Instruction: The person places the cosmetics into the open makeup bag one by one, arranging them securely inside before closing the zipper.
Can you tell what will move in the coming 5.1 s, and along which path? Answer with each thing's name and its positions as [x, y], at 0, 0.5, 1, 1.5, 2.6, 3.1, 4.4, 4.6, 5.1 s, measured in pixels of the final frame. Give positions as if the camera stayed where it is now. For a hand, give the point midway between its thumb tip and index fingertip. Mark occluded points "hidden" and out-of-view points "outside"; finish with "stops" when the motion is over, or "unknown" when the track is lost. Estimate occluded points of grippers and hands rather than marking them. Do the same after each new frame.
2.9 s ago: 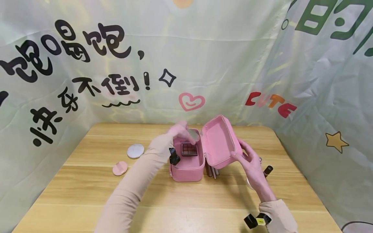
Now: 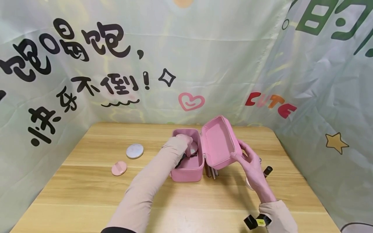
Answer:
left hand: [190, 152] [190, 151] [191, 151] [192, 137] [146, 122] [136, 126] [134, 149] [135, 150] [135, 152]

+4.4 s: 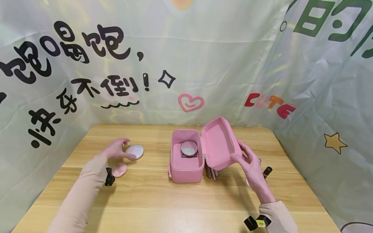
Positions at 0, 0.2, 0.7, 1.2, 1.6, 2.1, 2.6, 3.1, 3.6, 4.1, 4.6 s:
round white compact: [135, 151] [135, 151] [135, 151] [135, 151] [135, 152] [135, 152] [136, 152] [135, 150] [136, 146] [138, 141] [141, 137]
left hand: [134, 150] [135, 152] [135, 153] [137, 154] [137, 154] [138, 154] [138, 154] [138, 153] [140, 149] [141, 143] [144, 139]

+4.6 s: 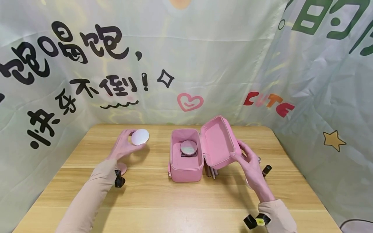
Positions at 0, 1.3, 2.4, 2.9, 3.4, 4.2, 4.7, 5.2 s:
round white compact: [140, 137] [155, 125] [174, 122] [181, 124] [184, 132] [187, 141] [189, 144] [190, 146]
left hand: [143, 139] [159, 127] [180, 127] [183, 130] [185, 133] [192, 143] [193, 146] [193, 147]

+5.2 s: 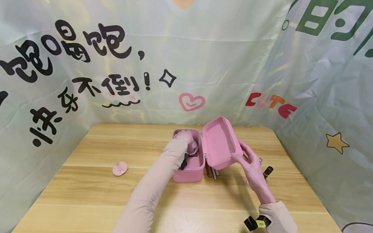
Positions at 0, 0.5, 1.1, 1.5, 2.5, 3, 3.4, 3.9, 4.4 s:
left hand: [194, 147] [194, 146] [193, 147] [193, 147] [189, 135] [178, 121] [169, 121] [150, 131] [132, 143]

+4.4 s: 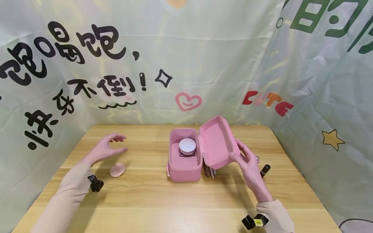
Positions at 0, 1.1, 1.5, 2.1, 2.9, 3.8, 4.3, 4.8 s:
round pink powder puff: [118, 170] [118, 170] [118, 170] [117, 169] [118, 169] [119, 163] [123, 158] [128, 152]
left hand: [129, 144] [120, 168] [121, 171] [122, 171] [122, 171] [123, 164] [127, 159] [131, 154]

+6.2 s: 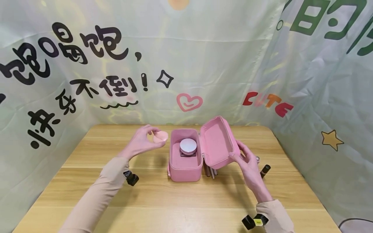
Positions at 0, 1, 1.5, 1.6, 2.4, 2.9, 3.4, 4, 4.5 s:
round pink powder puff: [160, 137] [178, 122] [184, 121] [185, 123] [187, 140] [189, 142] stops
left hand: [165, 139] [182, 123] [188, 124] [189, 126] [190, 143] [192, 144] [191, 143] [191, 137] [187, 132]

